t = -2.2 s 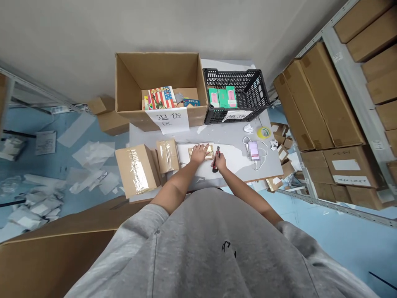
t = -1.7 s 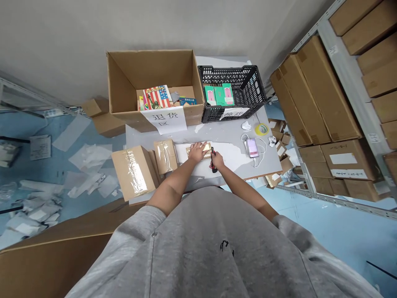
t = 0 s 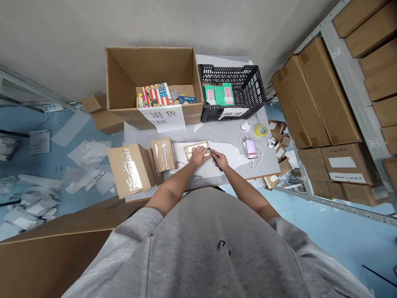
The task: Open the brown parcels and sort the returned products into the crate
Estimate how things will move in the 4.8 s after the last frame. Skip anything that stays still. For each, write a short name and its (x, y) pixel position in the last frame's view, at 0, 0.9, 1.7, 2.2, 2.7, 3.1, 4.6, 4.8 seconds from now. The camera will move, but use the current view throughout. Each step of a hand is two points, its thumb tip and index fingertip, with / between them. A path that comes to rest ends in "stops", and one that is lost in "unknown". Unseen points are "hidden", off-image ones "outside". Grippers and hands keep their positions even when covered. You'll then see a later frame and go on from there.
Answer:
red and black utility knife: (215, 157) (215, 155) (212, 154) (213, 152) (214, 147) (210, 155) (215, 151) (216, 153)
left hand: (209, 156)/(207, 151) (209, 155)/(207, 151) (198, 146)/(185, 144) (194, 151)/(186, 142) (203, 150)/(196, 141) (205, 147)/(203, 140) (209, 156)/(204, 149) (209, 155)/(204, 150)
right hand: (213, 154)/(211, 151) (214, 156)/(212, 152) (205, 158)/(210, 151) (205, 154)/(210, 149) (208, 146)/(211, 141) (210, 150)/(212, 145) (212, 149)/(211, 145) (212, 153)/(210, 148)

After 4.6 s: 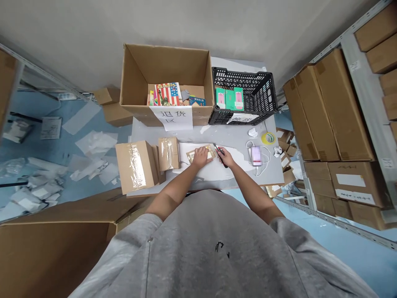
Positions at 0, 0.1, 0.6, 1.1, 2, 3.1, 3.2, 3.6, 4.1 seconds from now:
red and black utility knife: (220, 156) (220, 158) (219, 157) (221, 159) (224, 164) hidden hidden hidden hidden
left hand: (213, 160)/(209, 153) (214, 159)/(209, 153) (214, 160)/(210, 155) (210, 159)/(207, 152) (197, 162)/(199, 159) (196, 153)/(190, 144) (197, 157)/(190, 145) (190, 155)/(189, 142) (199, 157)/(191, 145)

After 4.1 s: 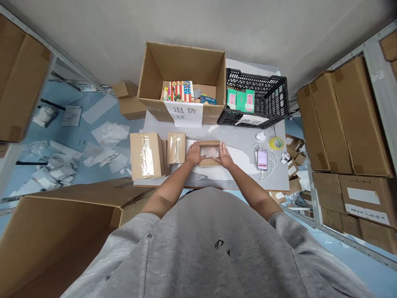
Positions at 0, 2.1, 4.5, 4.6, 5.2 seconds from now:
left hand: (206, 154)/(199, 142) (211, 155)/(212, 154) unknown
right hand: (213, 157)/(219, 144) (212, 162)/(213, 146) (220, 140)/(214, 135) (216, 143)/(212, 136) (229, 140)/(225, 141)

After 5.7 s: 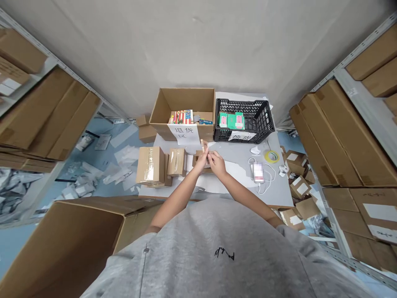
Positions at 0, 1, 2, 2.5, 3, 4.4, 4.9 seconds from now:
small pink illustrated book: (205, 149) (205, 153) (183, 117) (185, 122) (182, 117) hidden hidden
left hand: (208, 148)/(211, 150) (199, 155)/(196, 148) (183, 117)/(177, 112) (185, 120)/(180, 115) unknown
right hand: (209, 155)/(205, 154) (212, 153)/(211, 150) (185, 119)/(187, 110) (185, 123)/(185, 119) (213, 160)/(215, 155) (256, 158)/(259, 149) (182, 161)/(177, 153)

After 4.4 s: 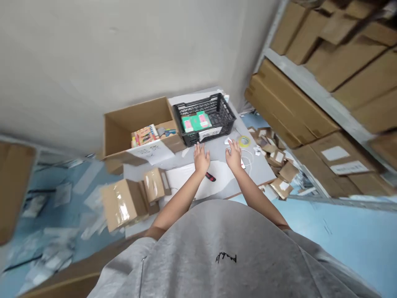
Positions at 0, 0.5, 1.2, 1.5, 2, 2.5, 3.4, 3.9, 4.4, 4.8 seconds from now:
red and black utility knife: (210, 176) (210, 176) (201, 175) (204, 172) (208, 170) (184, 178) (201, 172) (203, 177) (206, 174) (207, 178)
taped cardboard parcel with white label: (120, 204) (119, 199) (173, 170) (185, 177) (184, 179) (184, 178) (185, 177) (187, 174) (189, 176) (189, 178)
left hand: (208, 151)/(205, 143) (141, 201)/(103, 209) (168, 187)/(163, 164) (180, 188)/(181, 171) (184, 194)/(174, 186) unknown
right hand: (227, 150)/(227, 141) (156, 183)/(148, 177) (204, 176)/(204, 171) (205, 178)/(205, 172) (207, 171)/(206, 168) (184, 179)/(184, 177) (194, 170)/(199, 167) (197, 176)/(201, 175) (198, 172)/(202, 169) (201, 175)/(204, 175)

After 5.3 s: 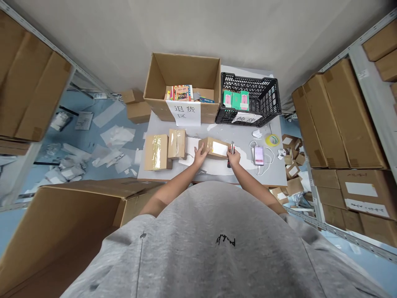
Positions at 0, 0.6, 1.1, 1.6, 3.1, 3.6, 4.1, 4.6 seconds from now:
red and black utility knife: (231, 154) (232, 154) (226, 150) (228, 154) (233, 146) (211, 148) (205, 147) (203, 146)
taped cardboard parcel with white label: (214, 148) (217, 146) (209, 147) (208, 148) (205, 144) (202, 150) (209, 147) (209, 147)
left hand: (208, 150)/(203, 144) (214, 152)/(207, 141) (207, 144)/(197, 141) (199, 147)/(194, 140) (213, 154)/(211, 136) (199, 153)/(188, 148) (205, 152)/(196, 153) (205, 152)/(196, 153)
right hand: (227, 153)/(228, 150) (229, 148)/(228, 148) (223, 149)/(224, 147) (223, 150)/(226, 148) (229, 145)/(229, 143) (210, 149)/(208, 146) (204, 149)/(204, 149) (203, 149)/(203, 149)

